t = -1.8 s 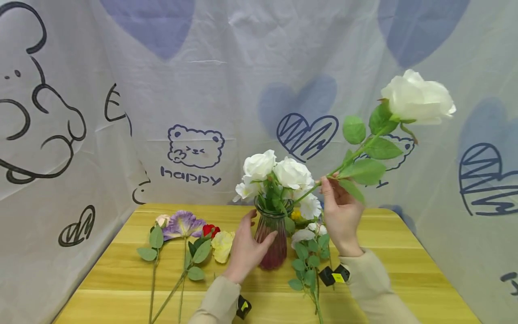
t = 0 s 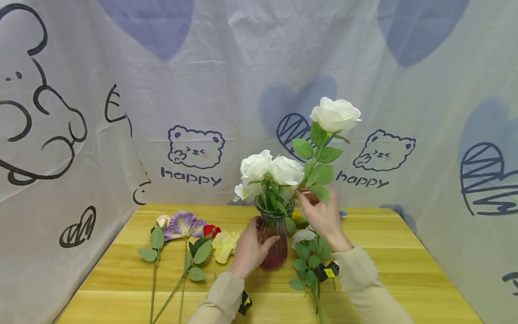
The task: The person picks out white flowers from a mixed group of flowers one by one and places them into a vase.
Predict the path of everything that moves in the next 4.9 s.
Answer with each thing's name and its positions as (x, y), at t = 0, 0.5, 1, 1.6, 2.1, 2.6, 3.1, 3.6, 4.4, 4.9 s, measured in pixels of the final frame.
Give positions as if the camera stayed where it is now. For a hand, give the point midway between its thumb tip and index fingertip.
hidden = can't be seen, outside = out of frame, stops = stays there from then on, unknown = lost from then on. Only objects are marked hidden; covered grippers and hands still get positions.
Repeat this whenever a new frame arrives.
single white rose with leafy stem: (333, 120) (335, 145) (353, 167) (349, 165) (321, 171) (326, 173) stops
left hand: (268, 222) (268, 222) (268, 222) (268, 222) (267, 222) (264, 224) (242, 231) (224, 254) (249, 294) (257, 299)
right hand: (291, 189) (286, 201) (298, 196) (302, 189) (288, 203) (292, 205) (310, 218) (322, 248) (309, 307) (317, 302)

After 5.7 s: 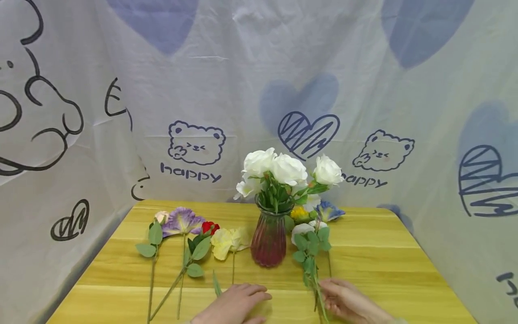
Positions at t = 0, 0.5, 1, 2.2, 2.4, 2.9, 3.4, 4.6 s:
white peony spray with bud and leaves: (310, 246) (309, 247) (309, 245) (372, 194) (378, 179) (409, 143) (391, 144) (319, 171)
left hand: (268, 299) (270, 299) (271, 298) (263, 243) (261, 235) (263, 231) stops
right hand: (312, 279) (300, 291) (300, 289) (331, 236) (330, 221) (331, 180) (312, 178) (283, 202)

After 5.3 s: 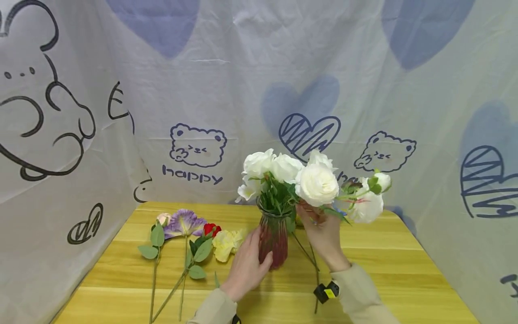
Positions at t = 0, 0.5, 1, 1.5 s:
white peony spray with bud and leaves: (327, 192) (317, 191) (312, 197) (305, 199)
right hand: (295, 202) (288, 201) stops

